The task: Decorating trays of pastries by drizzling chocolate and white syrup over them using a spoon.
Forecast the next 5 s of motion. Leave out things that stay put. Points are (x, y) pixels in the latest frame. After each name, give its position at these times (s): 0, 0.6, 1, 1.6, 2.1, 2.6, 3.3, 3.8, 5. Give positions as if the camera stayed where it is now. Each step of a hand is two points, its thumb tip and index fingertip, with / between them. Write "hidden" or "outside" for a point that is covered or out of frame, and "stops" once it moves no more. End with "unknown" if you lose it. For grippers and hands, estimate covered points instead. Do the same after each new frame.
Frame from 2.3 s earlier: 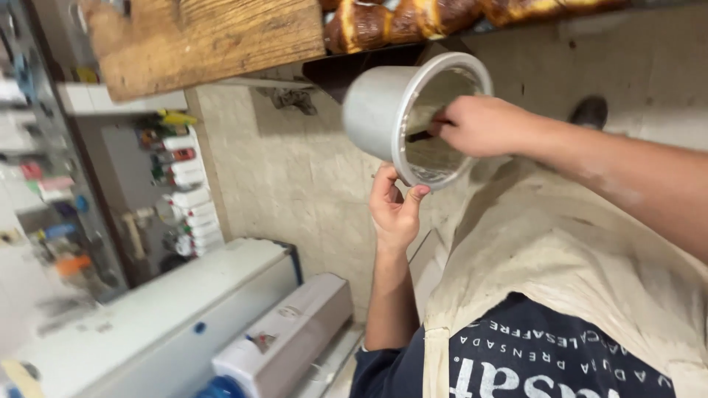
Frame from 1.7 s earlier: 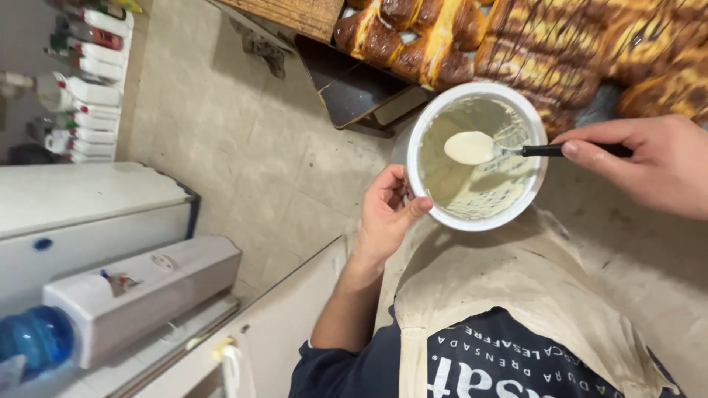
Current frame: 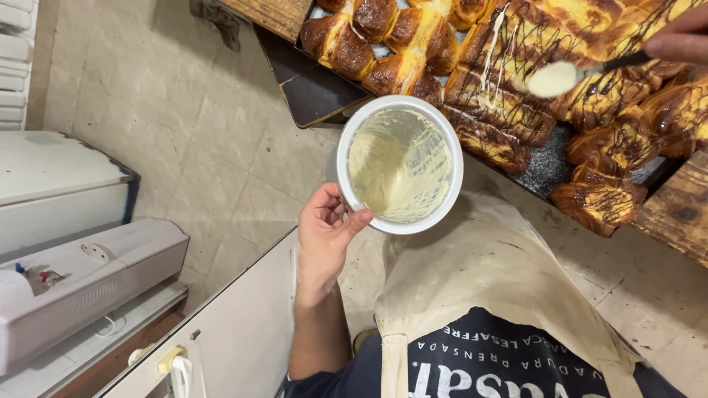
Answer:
plastic tub of white syrup: (396, 165) (397, 162) (396, 169) (376, 186) (383, 190) (395, 189) (390, 183) (411, 177) (492, 170)
black-handled spoon: hidden hidden (604, 81) (516, 102) (564, 84) (554, 41) (607, 19) (645, 62) (480, 166)
left hand: (377, 211)/(356, 197) (373, 209)/(357, 193) (375, 215)/(358, 200) (355, 233)/(338, 217) (358, 236)/(343, 221) (367, 235)/(349, 219) (362, 229)/(345, 216) (380, 226)/(362, 208) (488, 231)/(472, 216)

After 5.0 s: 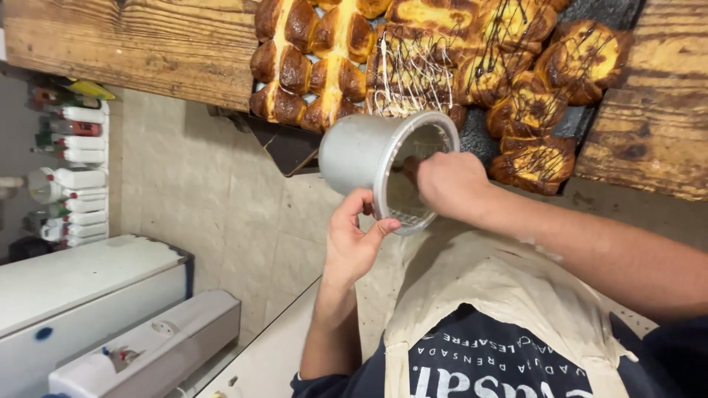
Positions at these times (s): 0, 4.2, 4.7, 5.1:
plastic tub of white syrup: (387, 166) (327, 178) (311, 177) (325, 160)
black-handled spoon: (409, 167) hidden (603, 19) (425, 168)
left hand: (402, 218)/(385, 209) (304, 223)/(292, 209) (288, 217)/(281, 202) (318, 203)/(314, 189)

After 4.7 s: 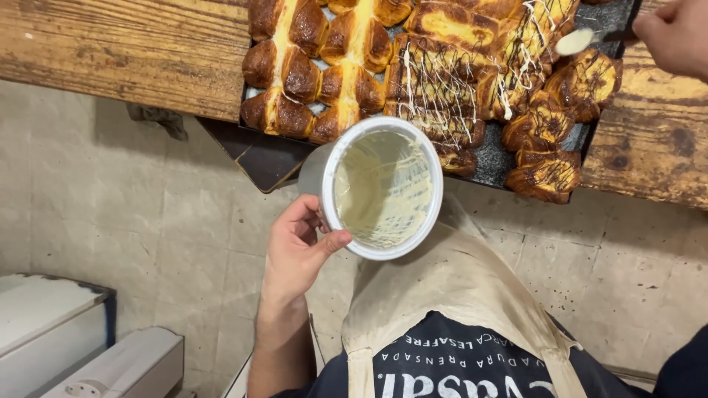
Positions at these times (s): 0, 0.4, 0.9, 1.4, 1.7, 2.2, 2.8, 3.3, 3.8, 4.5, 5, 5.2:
plastic tub of white syrup: (374, 187) (398, 167) (409, 163) (437, 156) (423, 162) (384, 165) (374, 165) (376, 164) (379, 169) (382, 182) (400, 185) (417, 182)
black-handled spoon: (608, 35) (488, 172) (431, 170) (543, 123) (630, 39) (634, 16) outside (618, 38) (608, 64) (654, 81) (673, 87) (665, 105)
left hand: (352, 235)/(334, 218) (396, 217)/(379, 200) (425, 219)/(402, 203) (425, 194)/(404, 184) (413, 204)/(395, 191) (375, 208)/(354, 198) (365, 207)/(343, 196) (363, 207)/(344, 194) (363, 213)/(344, 197) (361, 224)/(342, 209) (378, 226)/(362, 207) (396, 222)/(381, 203)
right hand: (638, 19)/(636, 52) (529, 184)/(523, 168) (441, 181)/(454, 191) (600, 125)/(579, 137) (679, 33)/(663, 73) (677, 10)/(656, 30) outside/(668, 3) (656, 23)/(648, 50) (641, 66)/(634, 84) (682, 75)/(675, 97) outside outside

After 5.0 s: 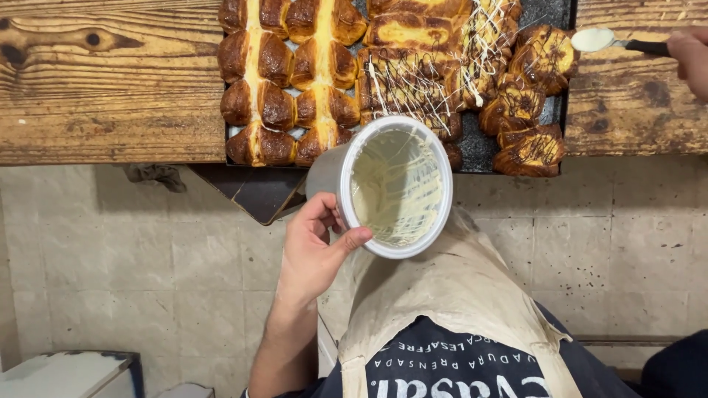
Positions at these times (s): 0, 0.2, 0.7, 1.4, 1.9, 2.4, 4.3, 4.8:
plastic tub of white syrup: (385, 187) (400, 180) (492, 145) (536, 177) (537, 198) (527, 223) (538, 224) (542, 224)
black-handled spoon: (633, 45) (630, 63) (495, 141) (541, 180) (591, 66) (571, 59) hidden hidden
left hand: (372, 231)/(354, 216) (388, 223)/(370, 208) (502, 196)/(471, 181) (536, 220)/(505, 211) (530, 245)/(498, 237) (523, 276)/(489, 264) (538, 274)/(501, 269) (540, 276)/(506, 268)
right hand: (671, 40)/(676, 56) (685, 67)/(677, 76) (512, 156)/(511, 161) (577, 168)/(556, 176) (644, 42)/(628, 47) (606, 34)/(601, 33) unknown

